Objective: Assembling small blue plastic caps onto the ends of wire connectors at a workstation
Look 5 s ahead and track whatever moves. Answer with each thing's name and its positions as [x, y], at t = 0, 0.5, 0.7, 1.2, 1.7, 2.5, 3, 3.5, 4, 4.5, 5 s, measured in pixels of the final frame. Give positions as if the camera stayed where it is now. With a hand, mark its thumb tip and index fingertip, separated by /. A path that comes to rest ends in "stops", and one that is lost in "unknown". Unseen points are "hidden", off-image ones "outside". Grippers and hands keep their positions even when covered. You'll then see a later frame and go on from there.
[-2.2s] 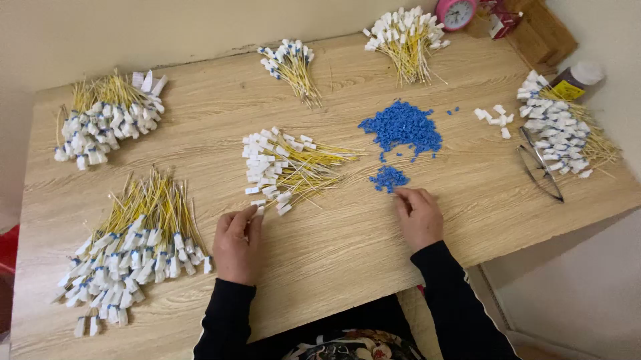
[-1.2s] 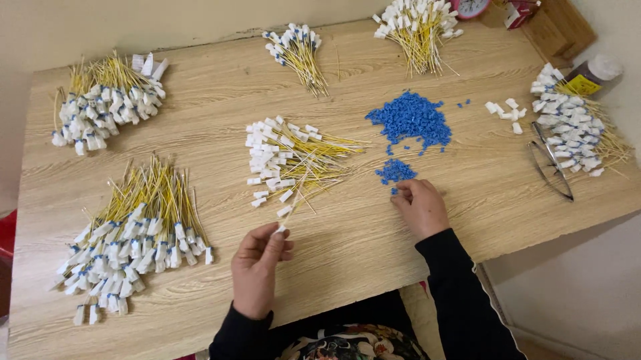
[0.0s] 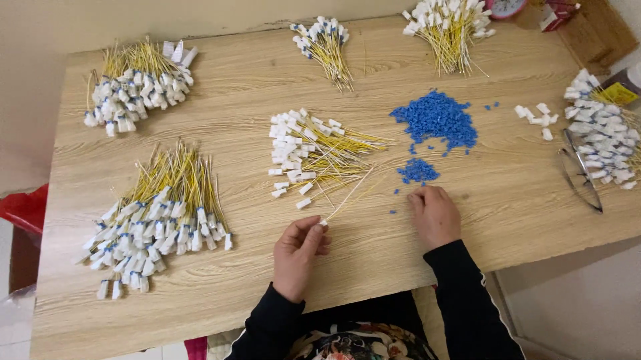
small blue plastic cap: [393, 211] [391, 215] [389, 214] [379, 216] [351, 219] [347, 224] [337, 222] stops
left hand: [319, 228]/[320, 221] [317, 231]/[319, 222] [319, 233]/[320, 224] [321, 233]/[321, 223] [324, 234]/[323, 221] [330, 234]/[329, 224] [325, 231]/[329, 220] [323, 228]/[333, 222] [322, 225]/[333, 220] [329, 224]/[339, 222] [328, 224]/[339, 227]
right hand: [412, 197]/[417, 198] [396, 219]/[395, 208] [389, 217]/[390, 212] [381, 217]/[382, 216] [353, 225]/[347, 214] [352, 227]/[344, 220] [341, 228]/[341, 218] [339, 221]/[336, 214] [338, 229]/[331, 214] [343, 232]/[339, 214] [345, 238]/[341, 217]

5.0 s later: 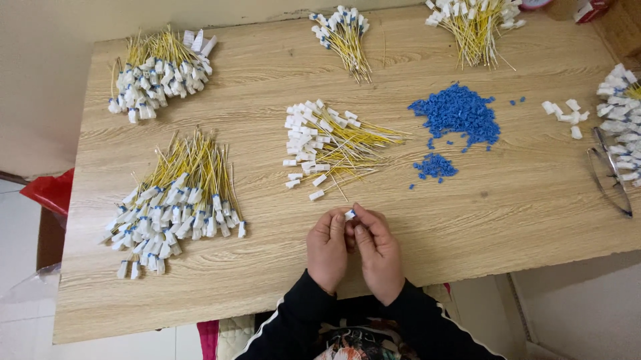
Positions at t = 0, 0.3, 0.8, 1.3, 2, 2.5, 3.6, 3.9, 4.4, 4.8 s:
white connector with yellow and white wires: [350, 214] [351, 213] [339, 228] [335, 235] stops
white connector with yellow and white wires: [317, 195] [317, 195] [317, 195] [317, 194] [341, 212] [340, 210] [327, 224] stops
white connector with yellow and white wires: [292, 183] [292, 183] [292, 183] [292, 183] [292, 183] [292, 183] [292, 183] [300, 185] [312, 189] [321, 193]
small blue plastic cap: [353, 212] [352, 210] [342, 228] stops
small blue plastic cap: [412, 186] [412, 186] [412, 186] [387, 194] [344, 207] [343, 205] [334, 220] stops
small blue plastic cap: hidden hidden hidden hidden hidden hidden [421, 175] [402, 178] [392, 181] hidden
left hand: [342, 215]/[353, 219] [342, 215]/[353, 214] [334, 226]/[336, 224] [321, 203]/[315, 191] [337, 214]/[347, 206] [335, 215]/[344, 204] [330, 219]/[332, 210] [323, 198]/[317, 180] [328, 188]/[322, 178] [322, 198]/[318, 192]
right hand: [358, 229]/[355, 209] [358, 230]/[355, 210] [409, 192]/[420, 184] [411, 187]/[418, 188] [345, 205]/[345, 200] [351, 208]/[344, 203] [425, 182]/[424, 170] [418, 181]/[412, 170] [393, 184]/[399, 176] [399, 177]/[405, 179]

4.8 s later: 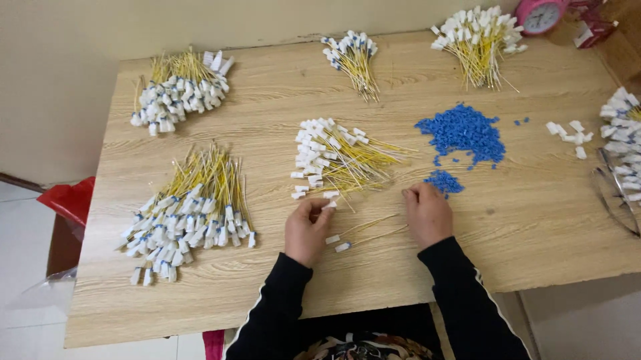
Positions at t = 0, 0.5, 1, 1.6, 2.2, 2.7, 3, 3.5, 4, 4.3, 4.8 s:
white connector with yellow and white wires: [330, 205] [329, 194] [332, 201] [335, 210] [348, 217] [346, 217] [347, 217] [337, 235] stops
white connector with yellow and white wires: [330, 194] [330, 194] [330, 194] [330, 194] [330, 194] [330, 194] [330, 194] [330, 194] [330, 194] [337, 215] [330, 217]
small blue plastic cap: hidden hidden hidden hidden hidden [351, 213] [350, 214] [340, 234] hidden hidden hidden
small blue plastic cap: hidden hidden hidden hidden hidden hidden hidden [427, 191] [410, 196] [404, 195] hidden
left hand: [331, 211]/[327, 204] [332, 200]/[326, 188] [336, 199]/[332, 192] [332, 217]/[330, 208] [347, 231]/[343, 225] [342, 225]/[335, 221] [346, 222]/[340, 219] [335, 239]/[339, 233] [334, 215]/[324, 201] [339, 219]/[328, 204] [332, 215]/[330, 211]
right hand: [406, 192]/[412, 194] [377, 202]/[372, 198] [364, 206]/[362, 198] [358, 205]/[357, 198] [351, 218]/[351, 210] [358, 226]/[351, 212] [357, 231]/[350, 214] [430, 198]/[430, 190] [423, 201]/[424, 193] [405, 198]/[410, 194] [407, 198]/[407, 200]

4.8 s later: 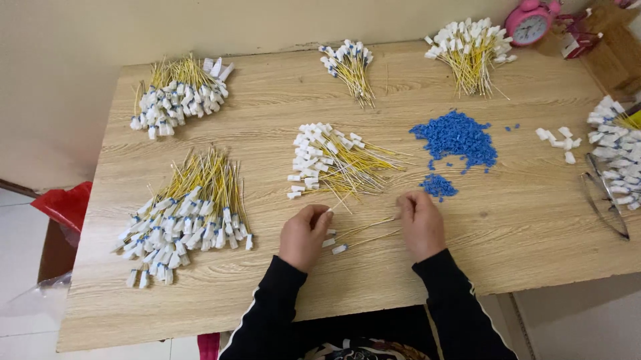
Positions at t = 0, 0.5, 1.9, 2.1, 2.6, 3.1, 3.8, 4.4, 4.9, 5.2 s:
white connector with yellow and white wires: [340, 249] [340, 249] [340, 249] [340, 249] [340, 249] [340, 249] [385, 242] [328, 230] [330, 240] [334, 230]
white connector with yellow and white wires: [329, 211] [331, 220] [342, 221] [345, 218] [338, 241] stops
white connector with yellow and white wires: hidden hidden hidden hidden hidden hidden hidden hidden [348, 153] [344, 171]
small blue plastic cap: [347, 247] [347, 247] [347, 247] [347, 247] [347, 247] [347, 247] [392, 241] hidden hidden hidden
small blue plastic cap: hidden hidden [345, 216] [346, 214] [343, 236] [343, 236] [343, 236] hidden hidden hidden
left hand: [329, 215]/[328, 211] [329, 226]/[328, 216] [342, 224]/[338, 218] [343, 224]/[342, 218] [317, 203]/[321, 194] [320, 187]/[315, 176] [318, 191]/[316, 181] [343, 186]/[342, 180] [347, 157]/[350, 158] [347, 174]/[348, 171]
right hand: [403, 199]/[403, 201] [351, 217]/[349, 211] [350, 234]/[345, 218] [353, 234]/[348, 215] [358, 231]/[349, 222] [438, 210]/[437, 199] [391, 249]/[394, 235] [330, 245]/[339, 240] [331, 250]/[336, 248] [389, 199]/[381, 201]

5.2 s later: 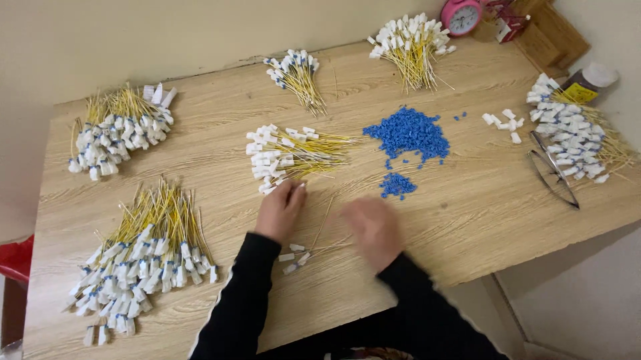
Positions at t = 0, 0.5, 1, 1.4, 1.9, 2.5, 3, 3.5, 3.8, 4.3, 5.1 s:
white connector with yellow and white wires: [301, 186] [292, 221] [292, 224] [296, 224] [304, 231] [303, 228] [306, 229] [305, 230] [305, 223] [294, 233] [293, 238]
left hand: [304, 188]/[306, 184] [292, 225]/[296, 219] [293, 228]/[297, 220] [301, 229]/[303, 219] [306, 238]/[311, 220] [302, 235]/[307, 217] [312, 237]/[315, 217] [304, 235]/[311, 221] [303, 228]/[309, 216] [296, 235]/[292, 222] [274, 210]/[272, 200]
right hand: [347, 210]/[339, 212] [380, 189]/[386, 186] [380, 185]/[386, 185] [318, 219]/[317, 214] [311, 222]/[308, 219] [310, 228]/[303, 219] [314, 225]/[309, 218] [313, 236]/[304, 224] [327, 230]/[321, 215] [381, 199]/[393, 199] [342, 214]/[335, 203]

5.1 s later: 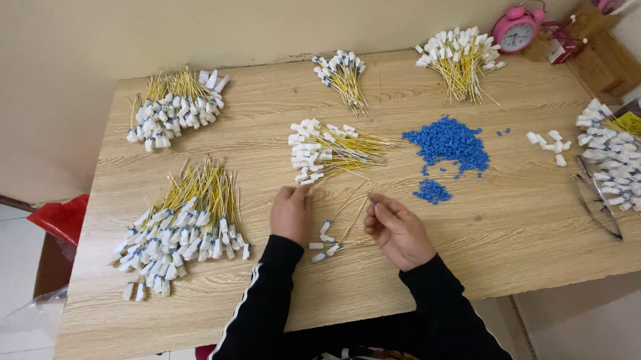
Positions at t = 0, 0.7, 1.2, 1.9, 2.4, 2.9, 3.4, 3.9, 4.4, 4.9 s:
white connector with yellow and white wires: [303, 186] [306, 207] [311, 204] [324, 206] [333, 207] [336, 212] [342, 215] [342, 215] [319, 222] [317, 226]
small blue plastic cap: hidden [353, 212] [351, 208] hidden hidden [339, 208] [345, 210] [345, 214] [332, 218] [322, 221]
left hand: [309, 198]/[308, 188] [306, 213]/[307, 202] [312, 207]/[312, 202] [279, 205]/[282, 194] [334, 215]/[331, 201] [336, 219]/[335, 204] [342, 223]/[335, 202] [340, 221]/[340, 206] [317, 219]/[319, 207] [309, 195]/[305, 183]
right hand: [376, 209]/[371, 198] [360, 214]/[356, 207] [355, 212]/[350, 204] [342, 166]/[342, 162] [339, 201]/[337, 195] [342, 217]/[335, 204] [347, 223]/[340, 208] [352, 224]/[346, 211] [416, 196]/[418, 191] [403, 203]/[409, 200]

